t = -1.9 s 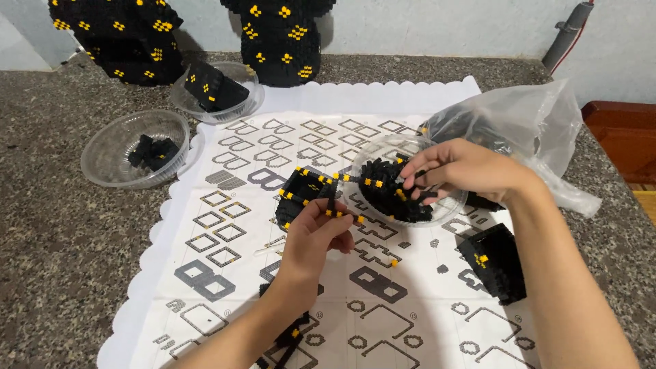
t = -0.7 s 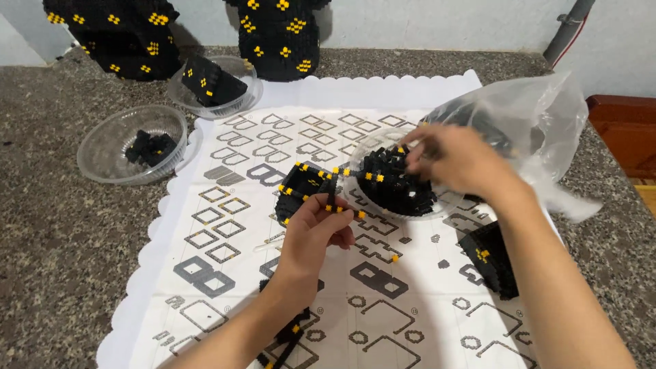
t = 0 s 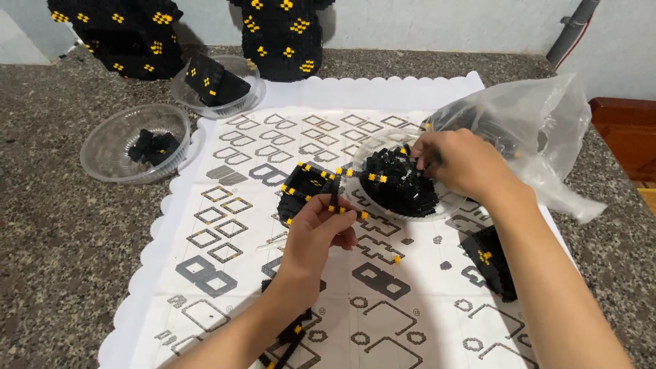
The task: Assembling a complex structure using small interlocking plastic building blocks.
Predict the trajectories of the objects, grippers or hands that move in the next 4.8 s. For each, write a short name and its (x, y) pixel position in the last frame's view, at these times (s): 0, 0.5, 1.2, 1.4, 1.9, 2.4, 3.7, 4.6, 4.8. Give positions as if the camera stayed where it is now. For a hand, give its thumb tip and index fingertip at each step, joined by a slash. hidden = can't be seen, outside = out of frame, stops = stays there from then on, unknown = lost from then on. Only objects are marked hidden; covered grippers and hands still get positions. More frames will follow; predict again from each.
black and yellow U-shaped block frame: (345, 193) (345, 193) (346, 193) (346, 192) (346, 193) (347, 193) (348, 194) (362, 214) (370, 213)
left hand: (351, 214)/(350, 210) (351, 214)/(350, 209) (351, 213)/(349, 209) (352, 214)/(349, 210) (352, 214)/(349, 211) (352, 214)/(351, 212) (353, 216)/(351, 213) (379, 239)/(357, 233) (384, 241)/(368, 229)
right hand: (437, 171)/(417, 160) (448, 167)/(419, 158) (434, 174)/(423, 171) (430, 187)/(419, 182) (442, 181)/(419, 172) (439, 177)/(416, 161) (425, 169)/(414, 167) (405, 251)/(397, 241) (402, 251)/(398, 242)

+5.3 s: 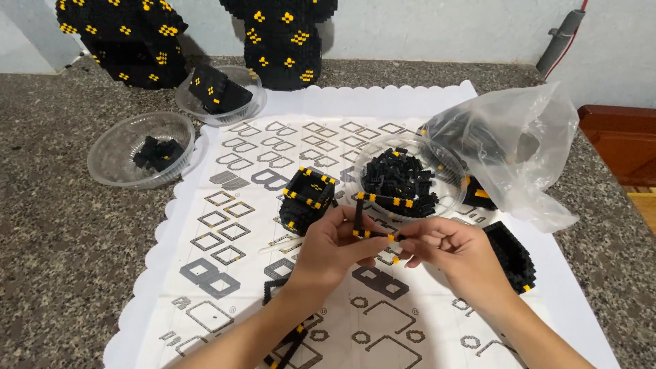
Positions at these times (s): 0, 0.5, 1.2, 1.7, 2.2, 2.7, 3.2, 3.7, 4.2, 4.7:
black and yellow U-shaped block frame: (371, 215) (374, 218) (371, 219) (370, 218) (371, 219) (371, 219) (369, 218) (371, 219) (370, 219) (368, 232)
left hand: (386, 241)/(373, 229) (390, 245)/(376, 231) (388, 243)/(377, 236) (387, 242)/(378, 237) (388, 244)/(377, 235) (387, 243)/(378, 237) (387, 243)/(378, 238) (388, 246)/(379, 237) (388, 245)/(378, 239) (359, 215)/(363, 210)
right hand: (406, 243)/(398, 234) (404, 240)/(391, 235) (408, 243)/(393, 232) (406, 243)/(392, 232) (407, 242)/(393, 232) (406, 245)/(394, 234) (403, 249)/(394, 234) (404, 247)/(394, 234) (403, 249)/(394, 234) (391, 264)/(385, 254)

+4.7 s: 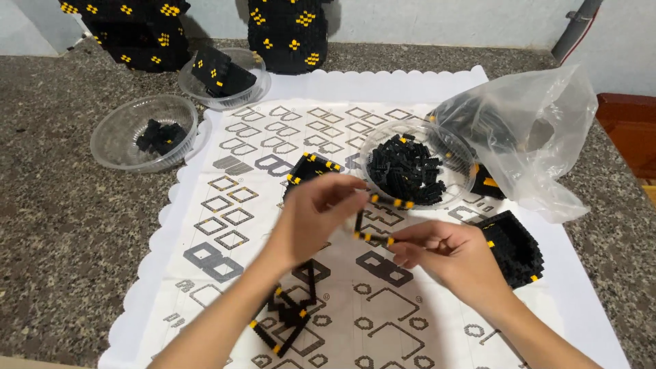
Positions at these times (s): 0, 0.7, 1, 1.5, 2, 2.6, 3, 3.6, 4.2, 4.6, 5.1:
black and yellow U-shaped block frame: (373, 219) (360, 251) (371, 250) (375, 247) (364, 252) (370, 253) (372, 253) (378, 253) (397, 237) (383, 207) (383, 206)
small white plastic block tool: hidden hidden (391, 257) (388, 258) (355, 261) (362, 224) (363, 210) hidden hidden hidden hidden
tiny yellow block: hidden hidden hidden hidden hidden hidden (402, 247) (402, 244) (421, 226) (403, 234) (405, 234)
left hand: (365, 201)/(369, 196) (344, 217)/(353, 213) (378, 258)/(380, 259) (376, 264)/(379, 266) (351, 259)/(350, 266) (359, 227)/(360, 232) (352, 212)/(358, 209) (384, 252)/(383, 234) (393, 246)/(405, 236) (385, 232)/(393, 228) (388, 233)/(400, 226)
right hand: (396, 251)/(391, 241) (391, 272)/(388, 264) (400, 267)/(396, 252) (393, 266)/(398, 254) (391, 268)/(394, 258) (401, 267)/(401, 258) (408, 253)/(414, 249) (408, 248)/(406, 246) (429, 228)/(421, 217) (405, 240)/(403, 237) (408, 240)/(414, 232)

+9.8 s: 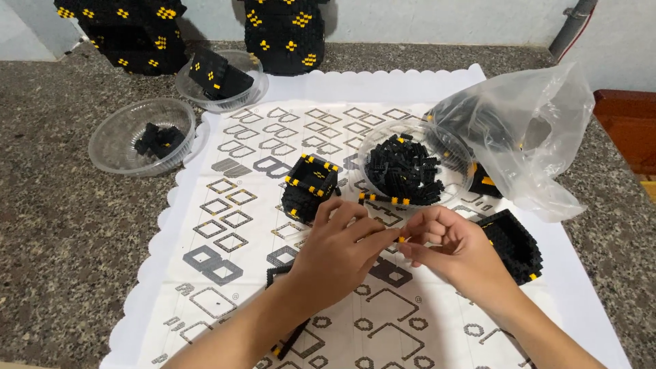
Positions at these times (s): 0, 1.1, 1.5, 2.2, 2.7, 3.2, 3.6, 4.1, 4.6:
black and yellow U-shaped block frame: (381, 211) (372, 252) (385, 260) (378, 267) (388, 246) (387, 249) (391, 245) stops
small white plastic block tool: hidden (368, 207) (408, 248) (391, 247) (384, 218) (382, 258) (384, 265) (397, 247) (392, 247)
left hand: (386, 237)/(398, 232) (343, 220)/(350, 209) (386, 248)/(391, 247) (374, 245)/(382, 245) (367, 220)/(377, 220) (376, 250)/(377, 252) (377, 265)/(381, 259) (386, 249)/(391, 245) (380, 251)/(387, 246)
right hand: (402, 252)/(404, 234) (399, 267)/(395, 264) (420, 252)/(414, 238) (405, 264)/(401, 251) (409, 264)/(402, 227) (417, 266)/(411, 251) (417, 263)/(408, 253) (416, 259)/(408, 252) (414, 256)/(407, 247)

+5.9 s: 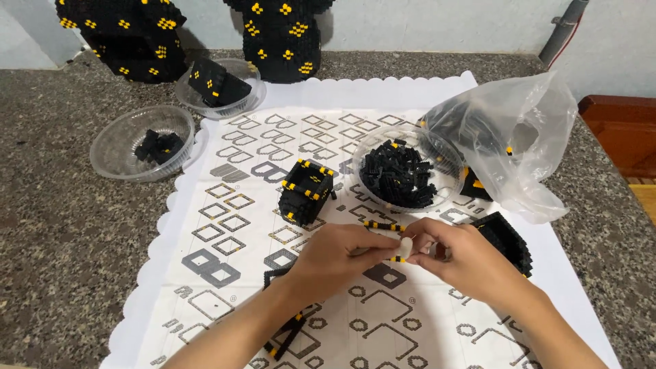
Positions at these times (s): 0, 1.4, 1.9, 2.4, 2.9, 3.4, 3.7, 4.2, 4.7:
black and yellow U-shaped block frame: (384, 241) (373, 250) (373, 249) (380, 254) (386, 267) (387, 271) stops
clear bowl full of loose black blocks: (407, 169) (407, 169) (407, 169) (411, 171) (412, 175) (411, 181) stops
small white plastic block tool: (406, 247) (371, 216) (371, 216) hidden hidden hidden hidden hidden hidden
left hand: (390, 255)/(398, 251) (365, 232)/(369, 221) (365, 233)/(368, 227) (373, 236)/(374, 236) (378, 246)/(380, 246) (380, 251)/(382, 250) stops
right hand: (409, 258)/(404, 244) (396, 267)/(390, 242) (398, 258)/(395, 237) (414, 232)/(417, 214) (422, 224)/(415, 222) (436, 206)/(433, 199) (430, 199)/(431, 186) (428, 195)/(435, 183) (427, 200)/(435, 189)

